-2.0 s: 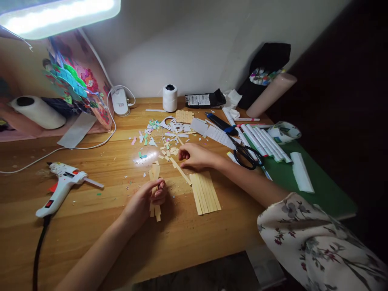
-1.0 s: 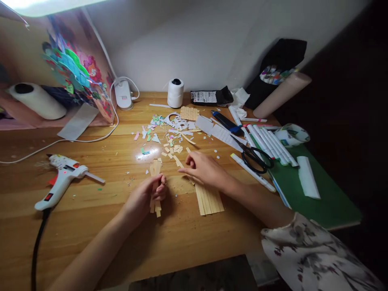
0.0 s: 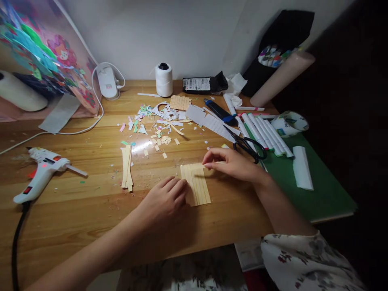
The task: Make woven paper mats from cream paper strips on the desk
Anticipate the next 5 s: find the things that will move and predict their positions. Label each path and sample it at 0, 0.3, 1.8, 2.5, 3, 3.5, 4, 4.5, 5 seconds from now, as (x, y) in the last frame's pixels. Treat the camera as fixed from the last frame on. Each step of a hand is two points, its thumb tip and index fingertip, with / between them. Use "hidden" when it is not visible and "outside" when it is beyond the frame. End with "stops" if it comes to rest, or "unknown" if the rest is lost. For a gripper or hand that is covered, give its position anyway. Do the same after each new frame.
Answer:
cream paper strip: (197, 172) (195, 184) (201, 166) (189, 164) (186, 165) (184, 162) (197, 164) stops
left hand: (189, 205)/(196, 196) (184, 189)/(190, 183) (190, 177)/(193, 167) (185, 166)/(183, 171) (183, 167)/(183, 167) (184, 168)/(184, 165) (185, 168)/(185, 165) (186, 167)/(187, 165) (186, 168)/(188, 169)
right hand: (205, 165)/(204, 166) (204, 177)/(203, 178) (194, 164)/(193, 165) (195, 189)/(196, 166) (193, 179)/(193, 173) (195, 159)/(193, 153) (206, 149)/(193, 157) (195, 169)/(193, 170) (195, 168)/(193, 169)

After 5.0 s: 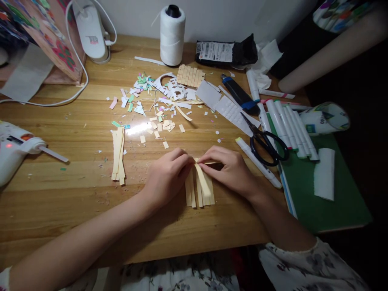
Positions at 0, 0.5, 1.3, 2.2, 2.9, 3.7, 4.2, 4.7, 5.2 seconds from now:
left hand: (190, 163)/(192, 164) (199, 180)/(197, 169) (198, 164)/(195, 163) (198, 163)/(195, 164) (197, 163)/(194, 165) (199, 163)/(199, 161) (199, 168)/(199, 166) (202, 160)/(197, 165) (203, 160)/(199, 163)
right hand: (201, 164)/(198, 165) (206, 158)/(202, 158) (207, 168)/(209, 164) (205, 176)/(202, 165) (203, 160)/(207, 157) (208, 165)/(204, 162) (212, 154)/(209, 157) (214, 173)/(209, 159) (213, 171)/(205, 160)

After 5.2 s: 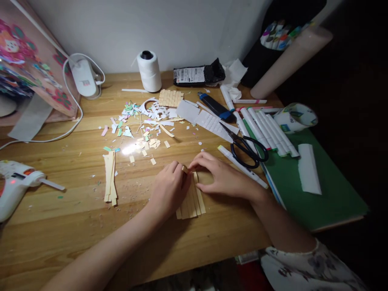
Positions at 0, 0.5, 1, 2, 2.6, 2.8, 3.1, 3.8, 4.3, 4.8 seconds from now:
slit cream paper mat: (191, 196) (189, 197) (188, 197) (189, 190) (187, 188) stops
cream paper strip: (187, 170) (192, 171) (190, 170) (185, 176) (183, 176) (181, 176) (180, 176) (175, 176) (181, 175) (180, 175)
left hand: (188, 172)/(186, 175) (187, 174)/(185, 177) (187, 174)/(186, 178) (185, 210)/(192, 190) (200, 218)/(204, 193) stops
right hand: (199, 181)/(189, 172) (199, 169)/(193, 165) (201, 157)/(197, 159) (194, 174)/(193, 173) (191, 175)/(191, 176) (187, 177)/(187, 179) (186, 176)/(187, 180) (179, 177)/(180, 182) (189, 176)/(186, 176) (188, 174)/(186, 178)

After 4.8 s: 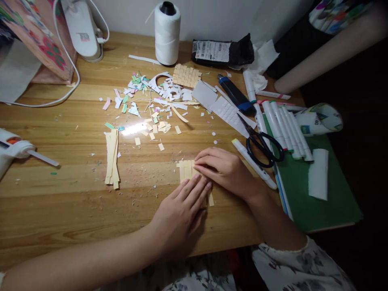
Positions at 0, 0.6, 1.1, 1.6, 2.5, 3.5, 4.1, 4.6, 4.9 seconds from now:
left hand: (206, 210)/(212, 185) (206, 210)/(214, 186) (200, 210)/(213, 191) (201, 205)/(201, 175) (205, 209)/(208, 180) (202, 207)/(208, 184) stops
right hand: (200, 164)/(196, 168) (206, 164)/(202, 167) (206, 164)/(203, 165) (207, 168)/(206, 164) (207, 167)/(202, 167) (191, 166)/(189, 169) (195, 167)/(191, 168) (197, 166)/(194, 170) (205, 165)/(200, 166)

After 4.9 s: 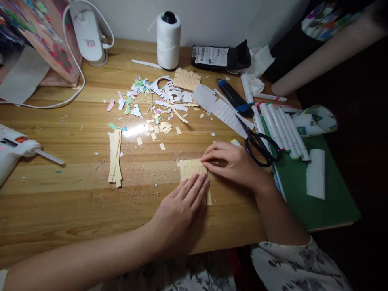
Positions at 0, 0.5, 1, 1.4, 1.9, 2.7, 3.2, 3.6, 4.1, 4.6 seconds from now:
right hand: (205, 164)/(200, 165) (205, 164)/(203, 167) (193, 166)/(190, 166) (190, 165)/(189, 167) (190, 165)/(188, 166) (198, 166)/(195, 167) (198, 165)/(194, 168) (199, 162)/(196, 165) (204, 165)/(201, 165) (204, 165)/(202, 163)

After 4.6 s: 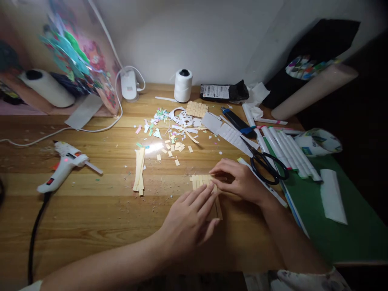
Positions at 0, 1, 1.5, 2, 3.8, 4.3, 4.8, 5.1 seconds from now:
slit cream paper mat: (206, 192) (207, 213) (208, 198) (209, 200) (204, 206) stops
cream paper strip: hidden (203, 184) (233, 184) (206, 181) (200, 189) stops
black smartphone: hidden outside hidden hidden hidden outside (49, 260) (57, 245)
left hand: (214, 212)/(214, 190) (198, 186)/(191, 192) (196, 214)/(197, 190) (199, 217)/(201, 202) unknown
right hand: (214, 178)/(212, 176) (202, 190)/(196, 186) (225, 170)/(221, 166) (206, 180)/(199, 178) (200, 193)/(200, 191) stops

